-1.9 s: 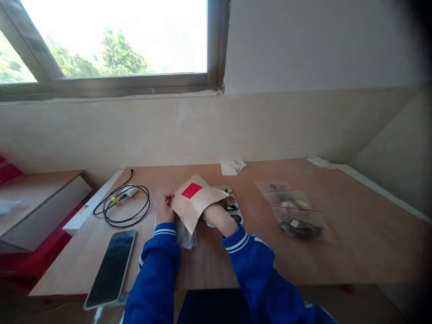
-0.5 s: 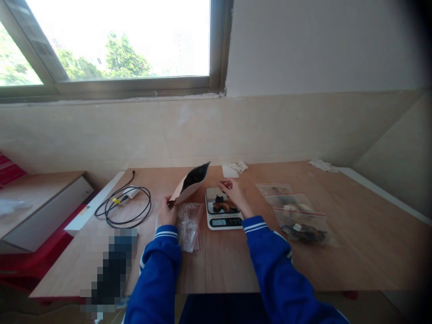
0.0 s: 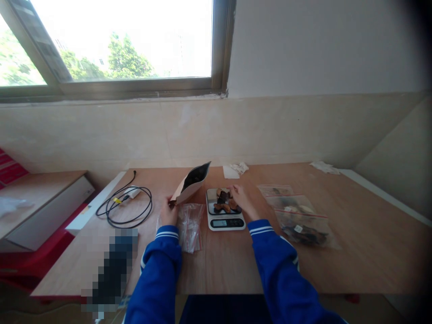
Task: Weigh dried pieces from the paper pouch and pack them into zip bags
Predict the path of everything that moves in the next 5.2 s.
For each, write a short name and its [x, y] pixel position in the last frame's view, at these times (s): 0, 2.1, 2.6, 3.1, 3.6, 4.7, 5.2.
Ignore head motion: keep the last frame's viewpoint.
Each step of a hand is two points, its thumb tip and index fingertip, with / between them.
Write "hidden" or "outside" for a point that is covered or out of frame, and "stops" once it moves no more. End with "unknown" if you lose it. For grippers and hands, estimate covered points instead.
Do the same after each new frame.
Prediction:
brown paper pouch with red label: [190, 184] [196, 200] [197, 200] [198, 200] [199, 202] [191, 182] [191, 182]
dark dried piece: hidden hidden hidden [214, 211] [216, 218] [217, 201] [219, 199]
right hand: [231, 186]/[227, 189] [198, 208]/[188, 195] [200, 212]/[195, 201] [206, 215]/[202, 207] [205, 222]/[203, 215] [216, 195]/[214, 194] [228, 180]/[219, 177]

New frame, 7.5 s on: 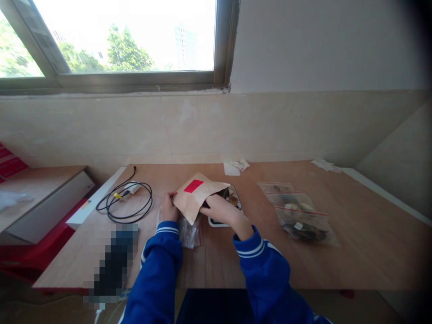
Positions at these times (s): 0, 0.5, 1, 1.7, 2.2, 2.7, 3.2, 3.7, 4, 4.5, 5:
brown paper pouch with red label: [196, 195] [194, 182] [184, 172] stops
dark three-pointed dried piece: hidden hidden hidden hidden hidden [246, 193] [232, 197] [248, 191] [260, 199] [261, 208] [261, 208]
broad dark dried piece: hidden [216, 184] [220, 193] hidden hidden hidden hidden hidden hidden hidden hidden
right hand: [199, 205]/[195, 202] [222, 176]/[213, 182] [224, 183]/[220, 188] [211, 193]/[214, 189] [231, 176]/[228, 180] [241, 190]/[237, 189] [227, 196]/[226, 195] [241, 188]/[240, 188] [254, 193]/[254, 193] [226, 205]/[227, 202] [228, 205]/[225, 194]

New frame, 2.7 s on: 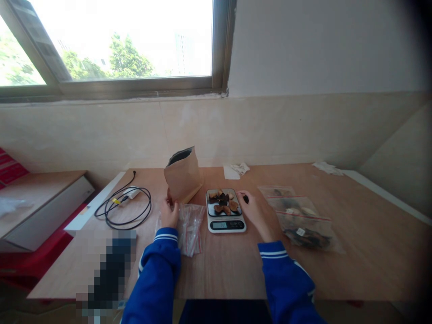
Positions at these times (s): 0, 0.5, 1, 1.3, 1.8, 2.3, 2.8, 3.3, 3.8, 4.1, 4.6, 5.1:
clear zip bag with red seal: hidden hidden hidden hidden hidden hidden hidden hidden [188, 227] [188, 227] [183, 228] [199, 216]
dark three-pointed dried piece: [246, 198] [232, 202] [248, 196] [260, 204] [261, 213] [261, 213] [261, 213] [261, 213] [261, 217] [261, 220] [264, 233] [275, 238]
left hand: [176, 202]/[173, 198] [176, 201]/[172, 198] [177, 202]/[173, 199] [177, 201]/[173, 200] [177, 202]/[173, 199] [178, 202]/[174, 200] [178, 202]/[174, 200] [174, 202]/[167, 195] [166, 207]/[160, 201] [179, 219]/[180, 213] [185, 235]/[184, 231] [203, 242]/[204, 226]
right hand: [241, 195]/[237, 194] [227, 201]/[226, 200] [241, 192]/[240, 193] [255, 198]/[254, 198] [226, 210]/[227, 207] [228, 210]/[224, 199] [219, 210]/[215, 208] [235, 205]/[231, 202] [259, 220]/[254, 213] [258, 219]/[255, 212] [262, 233]/[257, 223] [238, 247]/[234, 234]

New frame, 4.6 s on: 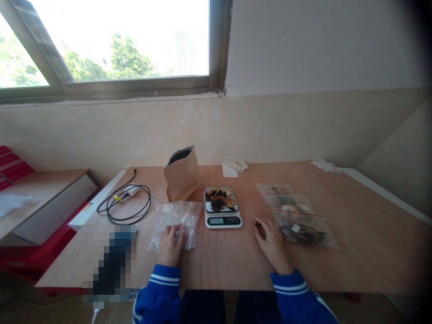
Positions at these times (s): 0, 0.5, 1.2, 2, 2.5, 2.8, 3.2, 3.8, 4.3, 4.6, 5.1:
clear zip bag with red seal: [181, 224] [195, 212] [199, 215] [199, 207] [197, 211] stops
dark three-pointed dried piece: [260, 229] [269, 233] stops
curled orange-brown dried piece: [230, 203] [230, 203] [230, 203] [230, 203] [230, 202] [224, 190] hidden hidden hidden hidden hidden
left hand: [183, 231]/[182, 227] [199, 236]/[200, 221] [215, 236]/[209, 216] [188, 202]/[188, 200] [186, 207]/[186, 204] [192, 208]/[190, 203] [189, 209]/[190, 204] stops
right hand: [258, 229]/[253, 219] [233, 241]/[229, 229] [218, 231]/[210, 219] [232, 211]/[229, 202] [234, 208]/[229, 205] [231, 191]/[226, 186] [223, 199]/[217, 194] [220, 202]/[217, 197] [214, 192]/[210, 184] [220, 204]/[216, 196] [220, 195]/[219, 195]

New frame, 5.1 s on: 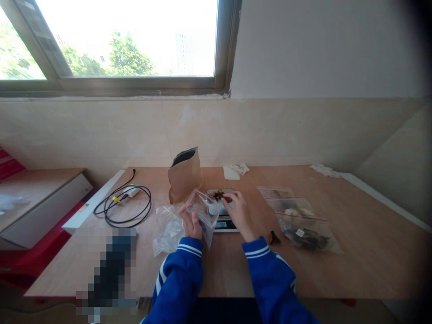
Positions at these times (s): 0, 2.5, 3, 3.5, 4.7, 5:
clear zip bag with red seal: [203, 215] [203, 216] [204, 217] [206, 217] [217, 217] [223, 224]
small brown dried piece: hidden hidden [231, 196] [212, 212] hidden hidden
right hand: [224, 198]/[223, 197] [213, 183]/[208, 184] [231, 197]/[226, 195] [212, 196]/[209, 197] [235, 214]/[225, 204] [242, 216]/[228, 212]

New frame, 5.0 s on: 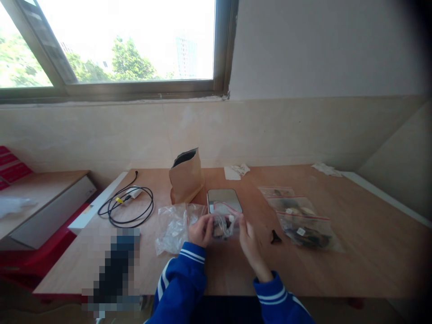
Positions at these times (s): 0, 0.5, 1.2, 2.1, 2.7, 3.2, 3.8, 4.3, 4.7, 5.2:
clear zip bag with red seal: [223, 223] [224, 225] [229, 227] [232, 235] [231, 234] [233, 233] stops
right hand: [242, 215]/[229, 211] [251, 214]/[241, 217] [256, 220]/[246, 216] [255, 221]/[247, 222] [256, 224]/[249, 222] [259, 224]/[255, 222] stops

